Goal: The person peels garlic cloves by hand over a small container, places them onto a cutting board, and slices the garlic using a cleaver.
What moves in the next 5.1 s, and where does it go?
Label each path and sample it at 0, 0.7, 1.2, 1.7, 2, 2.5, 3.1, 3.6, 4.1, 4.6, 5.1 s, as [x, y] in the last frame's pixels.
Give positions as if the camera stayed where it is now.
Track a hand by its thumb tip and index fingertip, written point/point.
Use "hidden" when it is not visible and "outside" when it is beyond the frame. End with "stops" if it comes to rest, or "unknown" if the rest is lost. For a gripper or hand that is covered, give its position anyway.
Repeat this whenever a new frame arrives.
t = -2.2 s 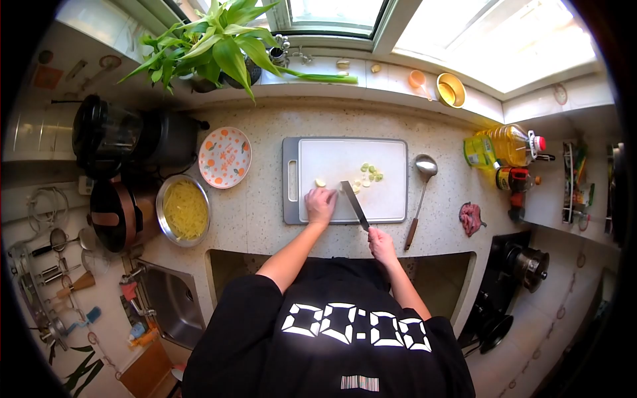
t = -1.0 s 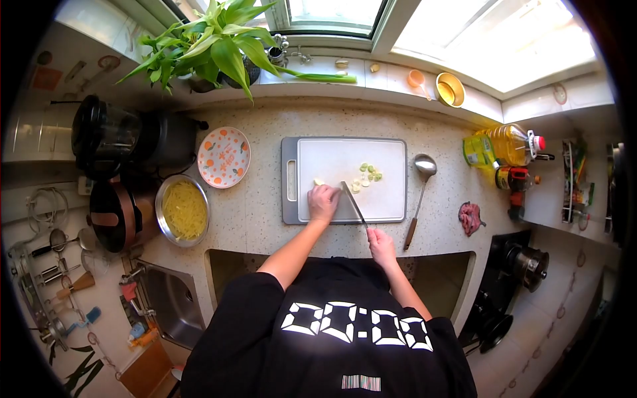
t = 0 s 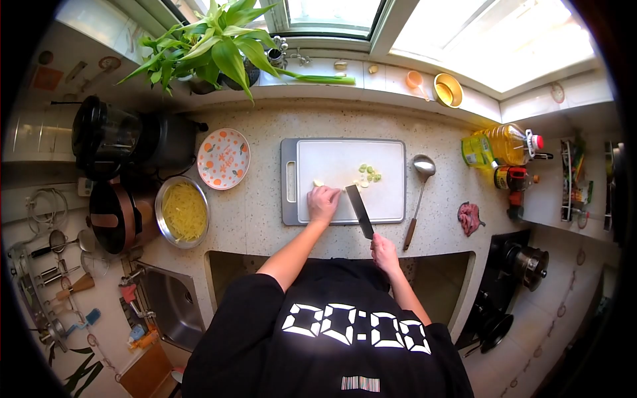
cleaver with wooden handle: [360, 211] [358, 209] [357, 207] [358, 208] [360, 207] [367, 207] [361, 199] [338, 180] [337, 190] [342, 181] [344, 172]
steel ladle with brown handle: [420, 196] [420, 196] [420, 196] [420, 196] [420, 196] [420, 196] [420, 196] [420, 196] [419, 196] [427, 187] [391, 183]
left hand: [340, 193]/[338, 192] [342, 193]/[341, 192] [342, 192]/[341, 193] [342, 193]/[341, 193] [345, 192]/[344, 191] [347, 191]/[345, 190] [340, 205]/[343, 214] [341, 216]/[342, 217] [327, 224]/[328, 232] [329, 214]/[329, 220] [329, 202]/[331, 210]
right hand: [376, 234]/[372, 248] [373, 233]/[371, 247] [369, 231]/[370, 243] [370, 232]/[370, 242] [375, 228]/[369, 243] [376, 236]/[383, 243] [368, 234]/[376, 230] [349, 239]/[357, 217] [405, 234]/[417, 229] [426, 220]/[425, 221] [406, 221]/[407, 219]

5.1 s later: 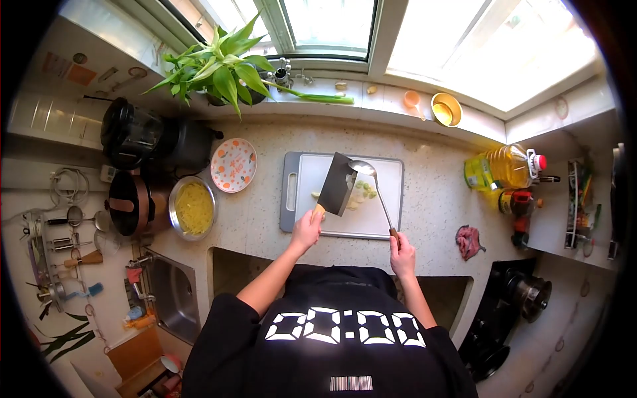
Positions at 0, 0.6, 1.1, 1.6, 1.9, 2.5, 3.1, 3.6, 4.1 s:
cleaver with wooden handle: [336, 185] [337, 184] [338, 181] [340, 184] [333, 183] [301, 177] stops
steel ladle with brown handle: [381, 199] [384, 216] [382, 213] [386, 208] [385, 214] [379, 217] [380, 228] [382, 203] [389, 214]
left hand: [319, 212]/[322, 219] [320, 212]/[319, 217] [321, 209]/[316, 212] [320, 210]/[315, 215] [314, 210]/[312, 216] [289, 208]/[293, 215] stops
right hand: [392, 237]/[394, 235] [400, 252]/[405, 247] [399, 246]/[405, 239] [402, 241]/[407, 236] [403, 246]/[408, 240] [406, 237]/[409, 230] [408, 245]/[411, 239] [405, 228]/[409, 221] [408, 243]/[411, 238]

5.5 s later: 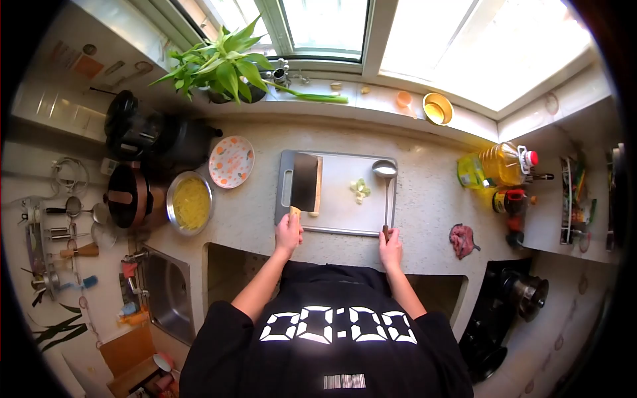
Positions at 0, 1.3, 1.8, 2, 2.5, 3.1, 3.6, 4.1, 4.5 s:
cleaver with wooden handle: [306, 184] [352, 191] [369, 205] [363, 211] [341, 226] [339, 225] [336, 218] [342, 218] [339, 225]
peeled garlic clove: [314, 214] [314, 214] [314, 213] [318, 212] [327, 208] hidden hidden [328, 205] hidden
left hand: [294, 214]/[300, 219] [330, 241]/[333, 236] [307, 216]/[310, 213] [311, 213]/[313, 213] [322, 210]/[325, 207] [321, 207]/[325, 205] [318, 209]/[320, 208] [321, 206]/[326, 204] [322, 205]/[327, 202]
right hand: [383, 232]/[390, 233] [347, 229]/[343, 232] [363, 237]/[361, 240] [361, 246]/[359, 249] [349, 256]/[353, 261] [348, 254]/[353, 260] [344, 247]/[350, 254] [350, 247]/[352, 253] [348, 254]/[353, 259]

